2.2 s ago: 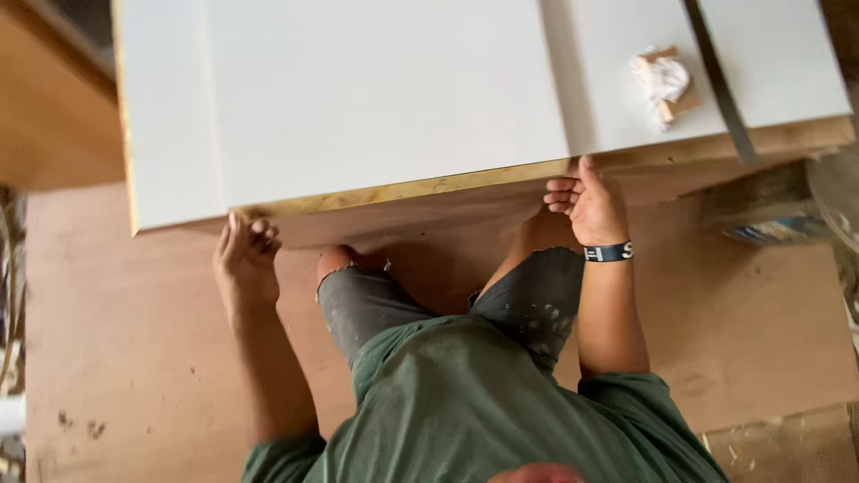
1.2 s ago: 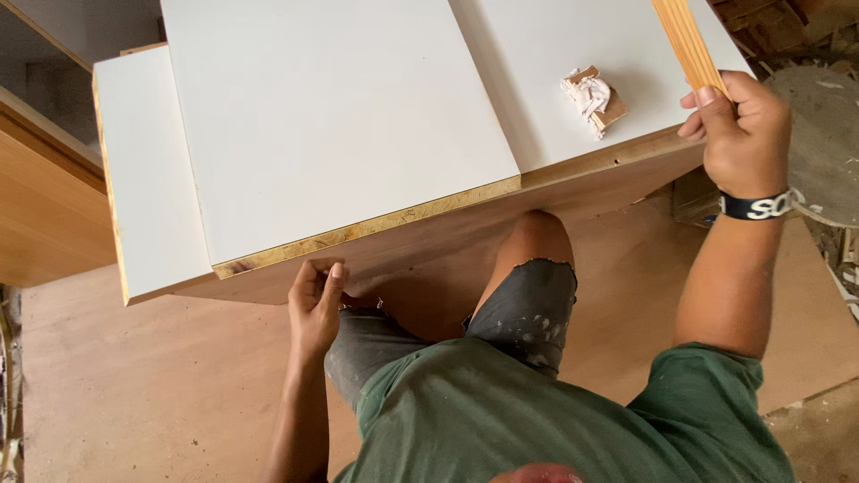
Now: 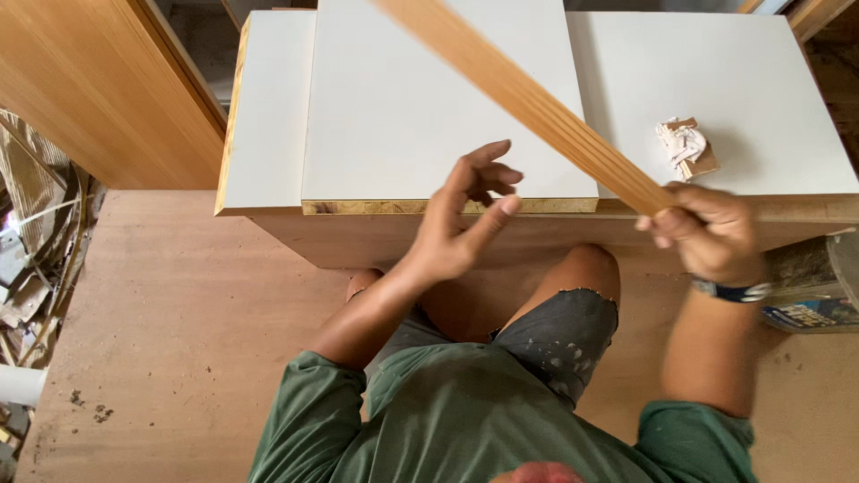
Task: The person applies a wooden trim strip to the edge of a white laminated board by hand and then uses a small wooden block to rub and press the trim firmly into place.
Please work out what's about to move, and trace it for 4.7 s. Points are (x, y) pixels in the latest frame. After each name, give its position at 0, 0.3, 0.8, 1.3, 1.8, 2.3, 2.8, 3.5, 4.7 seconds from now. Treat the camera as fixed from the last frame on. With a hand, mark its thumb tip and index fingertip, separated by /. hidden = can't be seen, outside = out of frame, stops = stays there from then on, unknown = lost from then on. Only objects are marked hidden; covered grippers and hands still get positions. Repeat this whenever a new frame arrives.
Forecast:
wood-grain trim strip: (517, 91) (561, 86) (511, 242) (455, 201) stops
left hand: (514, 203)/(503, 147) (564, 214)/(527, 149) (411, 245)/(447, 224) (356, 217)/(335, 190) (320, 199)/(322, 184) (302, 198)/(314, 185) (302, 204)/(312, 185) (298, 208)/(310, 193) (312, 209)/(311, 198)
right hand: (661, 219)/(657, 190) (533, 231)/(524, 214) (600, 228)/(600, 190) (541, 212)/(549, 182) (558, 208)/(569, 183) (574, 208)/(579, 190) (588, 209)/(592, 186) (588, 210)/(586, 194) (588, 209)/(590, 194)

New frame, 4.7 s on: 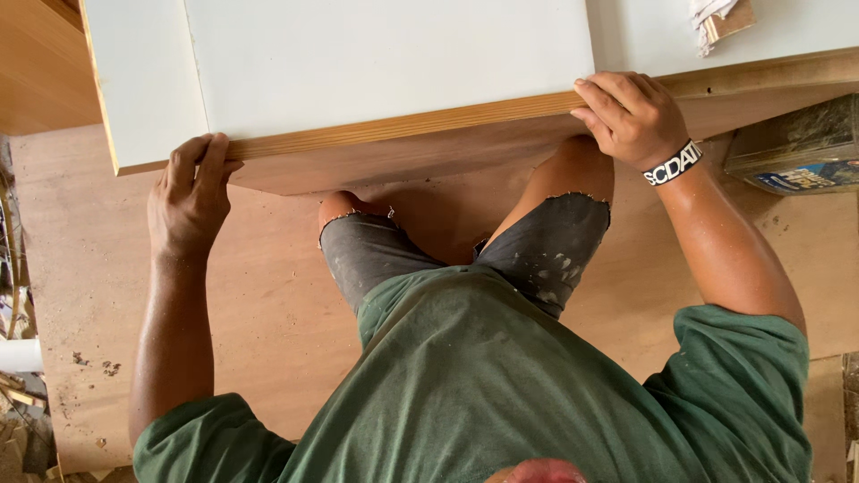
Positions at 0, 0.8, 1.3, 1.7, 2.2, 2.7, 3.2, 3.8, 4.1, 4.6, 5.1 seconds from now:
left hand: (228, 151)/(221, 139) (236, 158)/(217, 140) (236, 158)/(215, 132) (211, 149)/(212, 137) (259, 170)/(189, 122) (392, 129)/(389, 111) (388, 135)/(393, 118) (354, 137)/(347, 113) (332, 138)/(325, 120) (325, 146)/(324, 115) (256, 152)/(242, 133)
right hand: (575, 104)/(578, 84) (575, 106)/(582, 88) (574, 108)/(580, 85) (577, 110)/(583, 87) (558, 128)/(581, 80) (454, 131)/(458, 96) (458, 124)/(463, 99) (454, 132)/(455, 86) (463, 129)/(463, 97) (463, 126)/(468, 94) (567, 103)/(575, 80)

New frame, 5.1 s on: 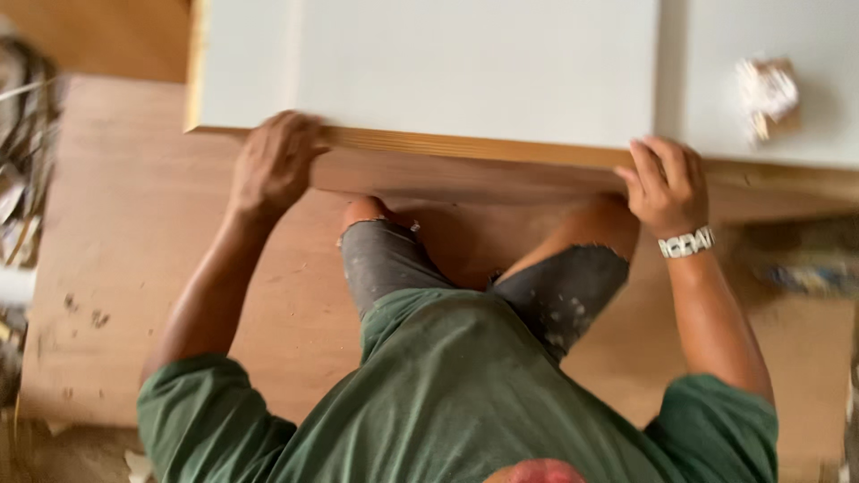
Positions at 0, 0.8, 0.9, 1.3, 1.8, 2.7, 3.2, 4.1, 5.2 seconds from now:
small wooden block wrapped in white cloth: (768, 97) (768, 97) (768, 97) (768, 97) (751, 86) (546, 167) (639, 164) (611, 176) (402, 138)
left hand: (325, 143)/(315, 123) (373, 170)/(325, 128) (429, 180)/(407, 141) (494, 179)/(496, 149) (640, 111)/(670, 89) (671, 121)/(652, 117) (659, 121)/(642, 116) outside unknown
right hand: (620, 162)/(632, 143) (578, 175)/(613, 146) (534, 180)/(558, 147) (666, 147)/(676, 132) (733, 101)/(785, 59) (546, 177)/(538, 154) (629, 163)/(647, 147) (599, 184)/(613, 164) (389, 144)/(387, 131)

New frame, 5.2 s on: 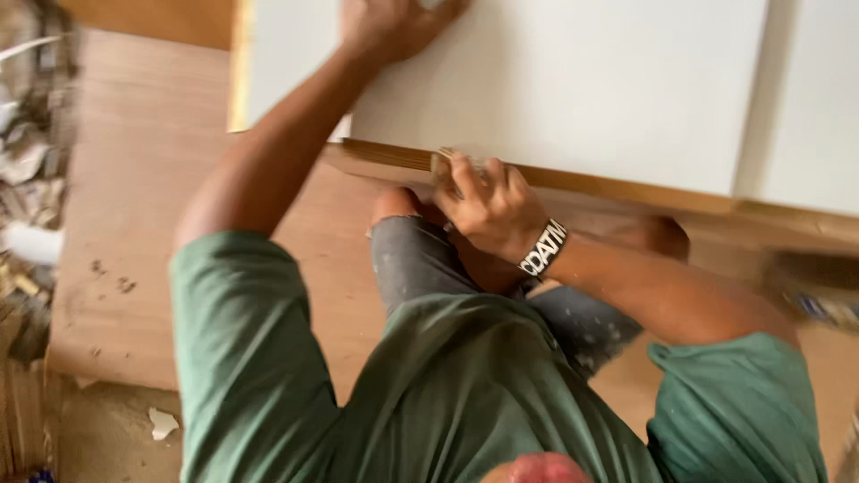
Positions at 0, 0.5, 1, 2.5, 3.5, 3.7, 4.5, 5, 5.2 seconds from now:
wood-grain trim strip: (540, 177) (540, 177) (540, 177) (540, 177) (540, 177) (540, 177) (540, 177) (540, 177) (515, 176)
small wooden block wrapped in white cloth: (456, 172) (504, 190) (415, 174) (360, 173) (505, 191) (495, 182) (700, 217) (829, 146) (810, 138)
right hand: (446, 184)/(443, 167) (502, 205)/(487, 191) (405, 189)/(405, 180) (361, 190)/(352, 177) (510, 214)/(495, 194) (491, 216)/(488, 191) (697, 234)/(704, 227) (838, 159)/(858, 131) (841, 145)/(825, 125)

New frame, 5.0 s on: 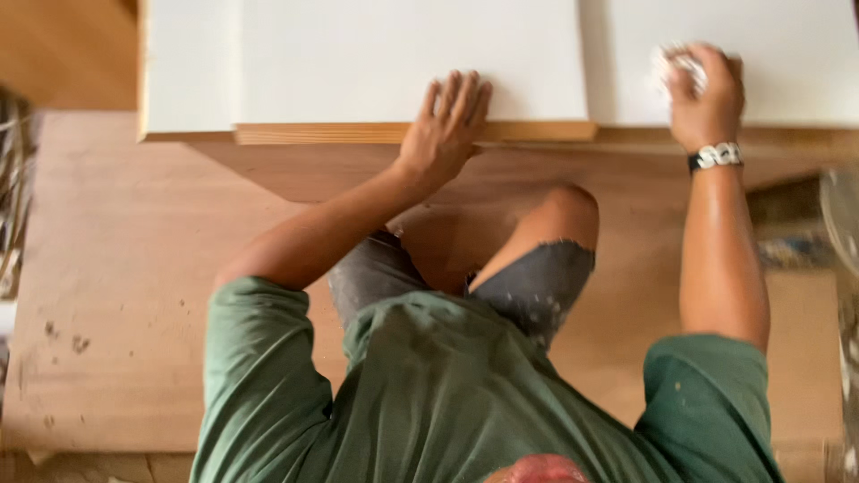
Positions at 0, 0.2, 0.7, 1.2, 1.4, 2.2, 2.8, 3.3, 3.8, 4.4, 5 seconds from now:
white laminated board with wood-grain back: (409, 56) (409, 56) (434, 3) (457, 103) (454, 65) outside outside outside outside outside outside
wood-grain trim strip: (403, 133) (401, 134) (418, 218) (475, 365) (478, 365) hidden outside hidden hidden outside outside
small wooden block wrapped in white cloth: (682, 72) (670, 74) (665, 70) (659, 76) stops
left hand: (486, 151)/(486, 85) (455, 131)/(480, 88) (480, 218)/(497, 181) (589, 330)/(602, 300) outside/(786, 278) unknown
right hand: (683, 74)/(688, 47) (686, 66)/(669, 54) (671, 61)/(720, 28) (624, 143)/(651, 155) (703, 83)/(709, 109) unknown

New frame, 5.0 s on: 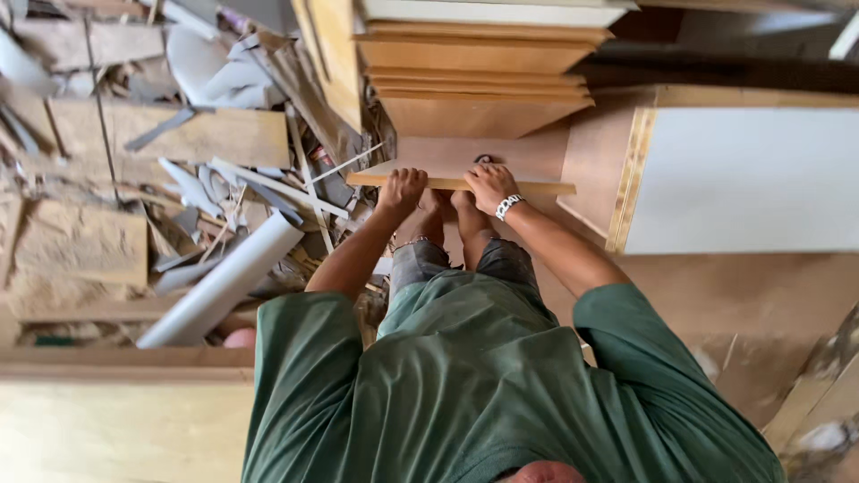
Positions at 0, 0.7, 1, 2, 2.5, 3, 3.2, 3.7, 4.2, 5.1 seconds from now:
white laminated board with wood-grain back: (459, 177) (454, 154) (444, 145) (465, 114) stops
wood-grain trim strip: (459, 184) (462, 161) (459, 144) (473, 98) (473, 98) (473, 98) (473, 98) (473, 98) (473, 98) hidden
dark flexible edging strip: hidden hidden hidden hidden hidden hidden outside (715, 347) (708, 314) (651, 269)
left hand: (413, 186)/(419, 177) (427, 157)/(429, 151) (428, 147)/(424, 134) (361, 138)/(357, 149) outside unknown
right hand: (474, 190)/(471, 181) (482, 158)/(477, 153) (480, 141)/(481, 141) (570, 209)/(575, 212) (557, 242)/(549, 245) (495, 299)/(496, 296) (484, 297)/(482, 299) (683, 336)/(692, 314) (648, 303)/(647, 300) (618, 254)/(609, 255)

